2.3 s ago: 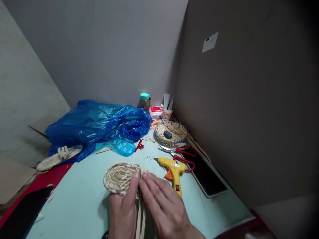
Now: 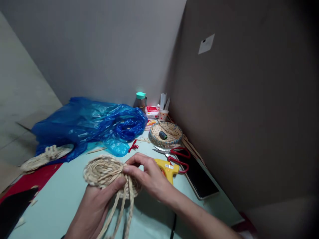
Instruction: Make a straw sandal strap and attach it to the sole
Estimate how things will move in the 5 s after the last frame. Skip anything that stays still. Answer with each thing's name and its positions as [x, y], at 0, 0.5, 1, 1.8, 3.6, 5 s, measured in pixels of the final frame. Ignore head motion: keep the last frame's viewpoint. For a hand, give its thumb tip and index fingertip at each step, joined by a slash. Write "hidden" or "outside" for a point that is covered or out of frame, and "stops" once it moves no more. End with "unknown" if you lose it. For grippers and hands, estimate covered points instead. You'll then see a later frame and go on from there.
woven straw sandal sole with three loose braided straps: [113, 176] [118, 174] [114, 179] [123, 187] [116, 182] [116, 182]
left hand: [126, 180]/[116, 159] [102, 163]/[115, 153] [108, 173]/[115, 160] [111, 182]/[115, 167] unknown
right hand: [124, 167]/[124, 173] [151, 154]/[145, 161] [122, 203]/[108, 186] [127, 160]/[122, 159] [191, 119]/[189, 128] unknown

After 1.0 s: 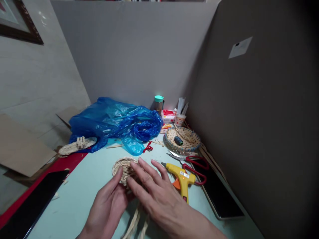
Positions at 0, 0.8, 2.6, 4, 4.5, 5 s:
woven straw sandal sole with three loose braided straps: [130, 175] [137, 185] [132, 179] stops
long translucent glue stick: hidden hidden hidden hidden [184, 102] [204, 95]
left hand: [127, 169]/[133, 157] [129, 178]/[132, 164] unknown
right hand: [139, 200]/[128, 181] [147, 160]/[141, 157] [215, 128]/[211, 136] unknown

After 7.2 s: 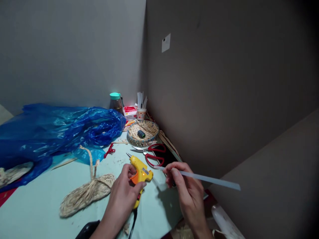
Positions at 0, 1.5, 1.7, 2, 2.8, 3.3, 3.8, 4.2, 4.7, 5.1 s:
yellow hot glue gun: [141, 174] [126, 170] [125, 168] [127, 172] [125, 171] [126, 170] [147, 171] [147, 164] [138, 156] [139, 158]
long translucent glue stick: [196, 177] [187, 183] [180, 191] [181, 187] [188, 175] [188, 175] [184, 189] [179, 174] [164, 158] [163, 160]
left hand: [145, 179]/[135, 173] [127, 173]/[126, 158] [128, 174]/[122, 158] [129, 177]/[122, 162] [131, 177]/[121, 163] [131, 177]/[122, 164] [137, 180]/[136, 173] [83, 184]/[87, 180] [93, 186]/[91, 185] [83, 184]/[89, 173]
right hand: [174, 169]/[166, 171] [172, 177]/[168, 173] [159, 184]/[163, 174] [152, 182]/[159, 170] [161, 172]/[161, 179] [159, 168]/[158, 175] [140, 186]/[138, 183] [140, 171]/[130, 176] [131, 161]/[126, 170] [130, 164]/[125, 162]

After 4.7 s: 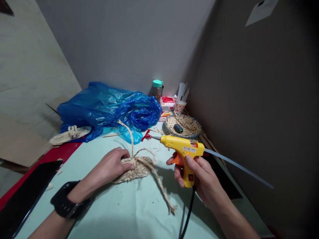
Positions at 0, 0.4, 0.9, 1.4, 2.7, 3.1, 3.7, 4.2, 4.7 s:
woven straw sandal sole with three loose braided straps: [132, 170] [130, 167] [130, 173] [137, 178] [126, 163] [129, 165] [133, 166] [136, 164] [132, 167]
yellow hot glue gun: [187, 151] [186, 152] [170, 151] [153, 129] [166, 145] [167, 144] [168, 142] [168, 136] [165, 137]
long translucent glue stick: [238, 165] [237, 167] [204, 158] [190, 131] [193, 131] [192, 130] [189, 127] [192, 126] [195, 127]
left hand: [134, 162]/[132, 161] [133, 159]/[135, 150] [136, 165]/[138, 164] [142, 160]/[133, 175] [131, 149]/[132, 152] [128, 154]/[134, 152] [134, 161]/[140, 151] [135, 163]/[140, 153] [136, 159]/[139, 147]
right hand: [185, 154]/[173, 160] [183, 156]/[172, 152] [170, 156]/[155, 158] [149, 132]/[138, 132] [161, 148]/[162, 159] unknown

